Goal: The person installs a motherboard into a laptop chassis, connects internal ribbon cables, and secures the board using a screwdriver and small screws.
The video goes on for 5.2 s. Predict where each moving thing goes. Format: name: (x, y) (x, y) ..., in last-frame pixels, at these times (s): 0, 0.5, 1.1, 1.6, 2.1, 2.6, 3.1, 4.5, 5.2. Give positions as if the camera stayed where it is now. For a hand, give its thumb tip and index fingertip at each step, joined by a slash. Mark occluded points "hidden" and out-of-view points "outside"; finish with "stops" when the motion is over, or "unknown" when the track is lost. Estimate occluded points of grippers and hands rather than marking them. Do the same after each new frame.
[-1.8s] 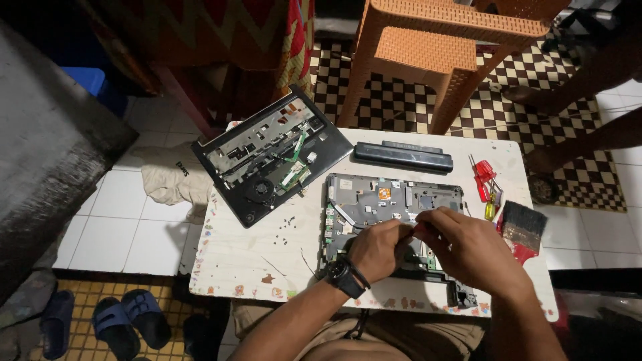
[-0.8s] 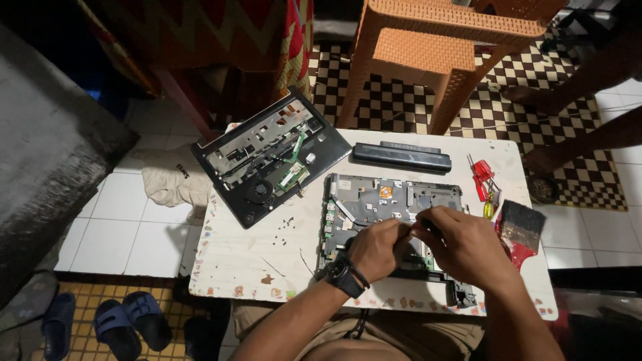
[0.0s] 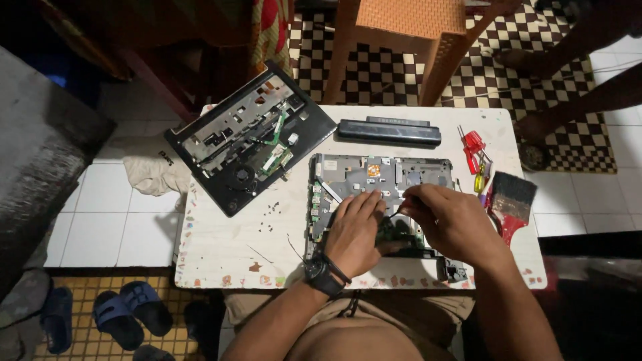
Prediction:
red-handled screwdriver: (405, 209) (406, 206) (408, 207) (408, 208) (408, 206) (406, 207) (406, 208) (300, 235) (285, 238)
left hand: (399, 246)/(382, 202) (400, 248)/(382, 202) (394, 247)/(382, 203) (394, 247)/(381, 204) (394, 247)/(381, 203) (387, 244)/(382, 204) (381, 247)/(382, 202) (249, 248)/(248, 241) (241, 245)/(242, 237)
right hand: (410, 211)/(405, 198) (408, 208)/(405, 196) (413, 211)/(410, 200) (414, 212)/(408, 202) (409, 210)/(407, 200) (409, 210)/(409, 200) (406, 209)/(405, 197) (310, 243)/(303, 228) (297, 247)/(288, 232)

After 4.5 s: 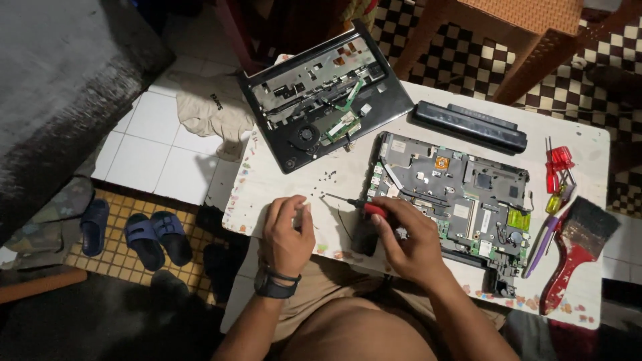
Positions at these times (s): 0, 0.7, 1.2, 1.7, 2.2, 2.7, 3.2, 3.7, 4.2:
red-handled screwdriver: (365, 207) (348, 206) (367, 210) (429, 228) (442, 236) (434, 239) (433, 250) (468, 228) (429, 193)
small screw: hidden hidden (322, 192) (381, 198) (390, 202) (393, 203) (393, 213) (417, 196) hidden
left hand: (305, 208)/(306, 201) (299, 203)/(302, 195) (312, 203)/(310, 193) (370, 196)/(381, 195) (380, 200)/(388, 192) (381, 202)/(390, 197) (382, 212)/(389, 207) (384, 213)/(379, 199) (374, 207)/(370, 197)
right hand: (374, 217)/(370, 201) (358, 218)/(352, 201) (376, 220)/(373, 201) (443, 248)/(449, 227) (455, 256)/(462, 236) (445, 262)/(453, 246) (437, 268)/(454, 249) (480, 244)/(491, 225) (430, 194)/(434, 184)

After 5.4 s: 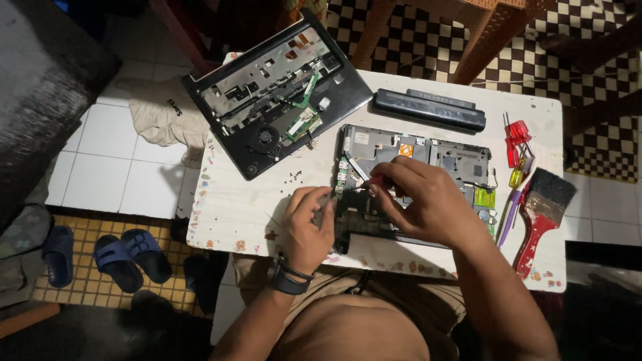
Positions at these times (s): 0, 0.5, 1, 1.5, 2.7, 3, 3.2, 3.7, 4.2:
red-handled screwdriver: (371, 183) (366, 177) (361, 177) (361, 176) (360, 173) (359, 175) (359, 175) (360, 171) (363, 164)
left hand: (328, 202)/(332, 189) (358, 184)/(355, 179) (362, 183)/(359, 178) (363, 190)/(361, 181) (359, 188)/(362, 157) (356, 193)/(366, 163) (357, 189)/(364, 159) (340, 187)/(358, 156) (335, 176)/(349, 158)
right hand: (378, 190)/(373, 177) (367, 185)/(371, 177) (364, 183)/(372, 174) (360, 189)/(377, 174) (358, 187)/(370, 177) (363, 187)/(366, 181) (354, 189)/(371, 182) (373, 176)/(369, 165) (381, 162)/(374, 151)

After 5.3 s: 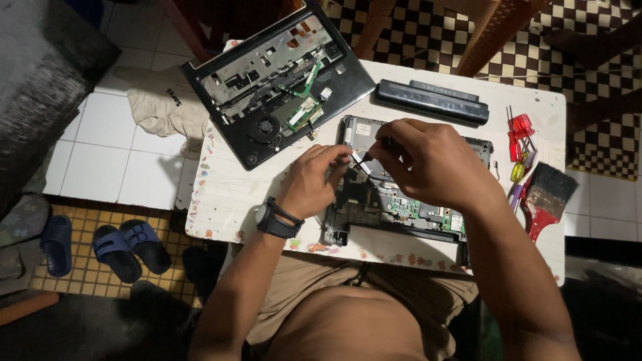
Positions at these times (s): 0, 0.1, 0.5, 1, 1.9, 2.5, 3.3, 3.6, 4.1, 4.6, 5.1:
red-handled screwdriver: (367, 156) (367, 156) (367, 157) (367, 157) (366, 169) (343, 178) (333, 180) (323, 181) (324, 180) (372, 195) (383, 199)
small screw: hidden hidden hidden hidden hidden hidden hidden hidden (283, 179) (312, 189) (325, 189)
left hand: (341, 165)/(350, 155) (341, 166)/(351, 154) (340, 165)/(353, 154) (342, 167)/(352, 156) (287, 183)/(291, 178) (275, 177)/(279, 169) (273, 179)/(278, 167) (271, 181)/(277, 168) (269, 181)/(276, 168) (294, 181)/(312, 182) (313, 186)/(322, 183)
right hand: (385, 157)/(380, 146) (384, 155)/(379, 146) (383, 155)/(378, 144) (383, 156)/(378, 145) (374, 169)/(375, 156) (350, 182)/(353, 170) (344, 183)/(345, 170) (330, 186)/(331, 171) (335, 186)/(337, 172) (394, 201)/(394, 185) (404, 209)/(407, 194)

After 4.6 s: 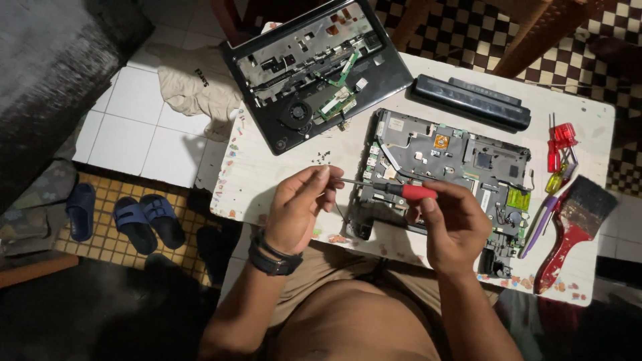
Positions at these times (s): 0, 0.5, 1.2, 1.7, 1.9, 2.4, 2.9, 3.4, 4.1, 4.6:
red-handled screwdriver: (401, 191) (412, 196) (416, 202) (409, 233) (409, 241) (513, 210) (483, 207) (456, 191) (442, 185) (422, 183)
small screw: (340, 179) (353, 180) (355, 183) (363, 195) (369, 194) (455, 167) hidden hidden hidden hidden
left hand: (323, 170)/(340, 172) (341, 176)/(350, 174) (344, 177)/(352, 176) (357, 194)/(365, 192) (363, 193)/(372, 189) (400, 207)/(399, 194) (407, 221)/(404, 199) (404, 218)/(400, 196) (394, 211)/(404, 183) (426, 190)/(424, 182)
right hand: (424, 198)/(425, 183) (434, 207)/(438, 192) (435, 213)/(441, 200) (424, 256)/(436, 243) (418, 266)/(434, 256) (532, 227)/(549, 220) (498, 218)/(511, 203) (469, 195)/(474, 185) (438, 187)/(453, 179) (430, 185)/(431, 179)

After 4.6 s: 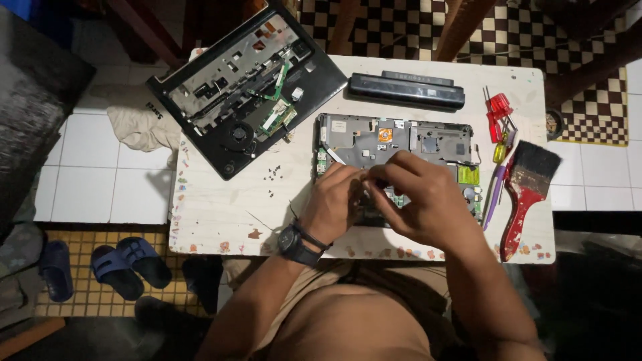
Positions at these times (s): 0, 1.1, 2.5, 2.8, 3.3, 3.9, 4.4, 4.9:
red-handled screwdriver: (368, 183) (367, 180) (360, 169) (361, 169) (361, 174) stops
left hand: (376, 188)/(374, 180) (364, 181)/(368, 173) (359, 177)/(367, 162) (359, 176)/(366, 170) (357, 176)/(346, 181) (358, 178)/(346, 186) stops
right hand: (370, 186)/(371, 180) (365, 179)/(383, 180) (370, 179)/(374, 169) (372, 180)/(368, 168) stops

